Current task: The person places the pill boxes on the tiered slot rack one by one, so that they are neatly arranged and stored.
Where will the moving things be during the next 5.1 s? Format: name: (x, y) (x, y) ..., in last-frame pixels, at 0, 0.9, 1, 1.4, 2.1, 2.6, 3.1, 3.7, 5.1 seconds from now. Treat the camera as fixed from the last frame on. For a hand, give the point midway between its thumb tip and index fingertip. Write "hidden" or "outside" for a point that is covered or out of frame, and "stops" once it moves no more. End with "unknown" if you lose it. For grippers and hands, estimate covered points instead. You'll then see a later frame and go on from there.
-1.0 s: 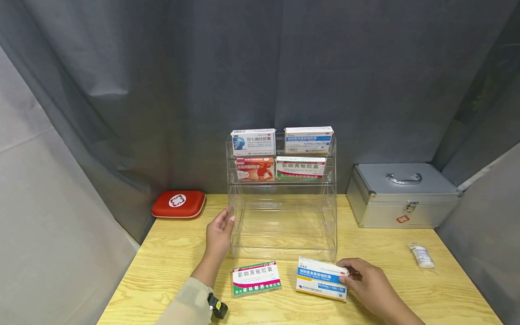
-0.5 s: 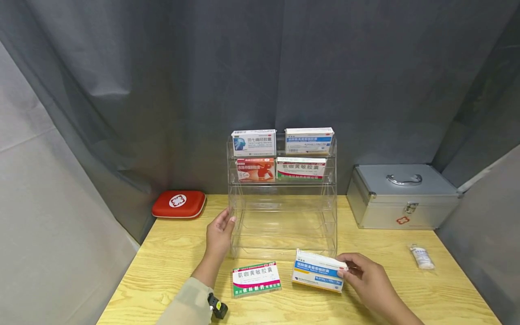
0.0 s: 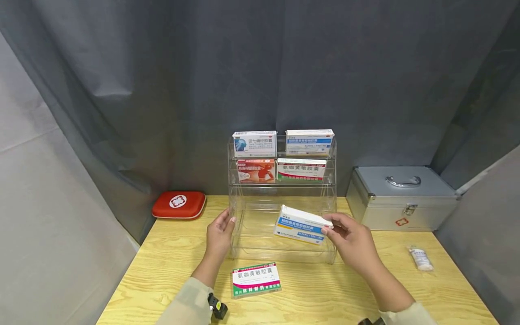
white and blue pill box: (303, 226) (264, 185) (263, 186) (257, 193) stops
white, green and magenta pill box: (256, 280) (256, 280) (256, 280) (256, 280) (256, 280) (256, 280) (256, 280) (256, 280) (276, 283)
right hand: (329, 222) (288, 180) (285, 181) (279, 188) (277, 188) (283, 199) (283, 264) (280, 275) (296, 279)

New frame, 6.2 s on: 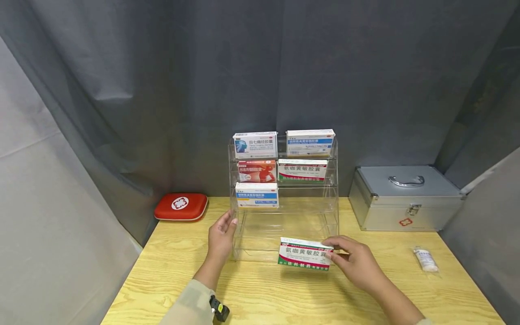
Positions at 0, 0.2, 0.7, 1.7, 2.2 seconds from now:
white, green and magenta pill box: (305, 255) (312, 231) (313, 183) (303, 190) (302, 196)
right hand: (329, 248) (338, 225) (339, 179) (328, 184) (326, 190)

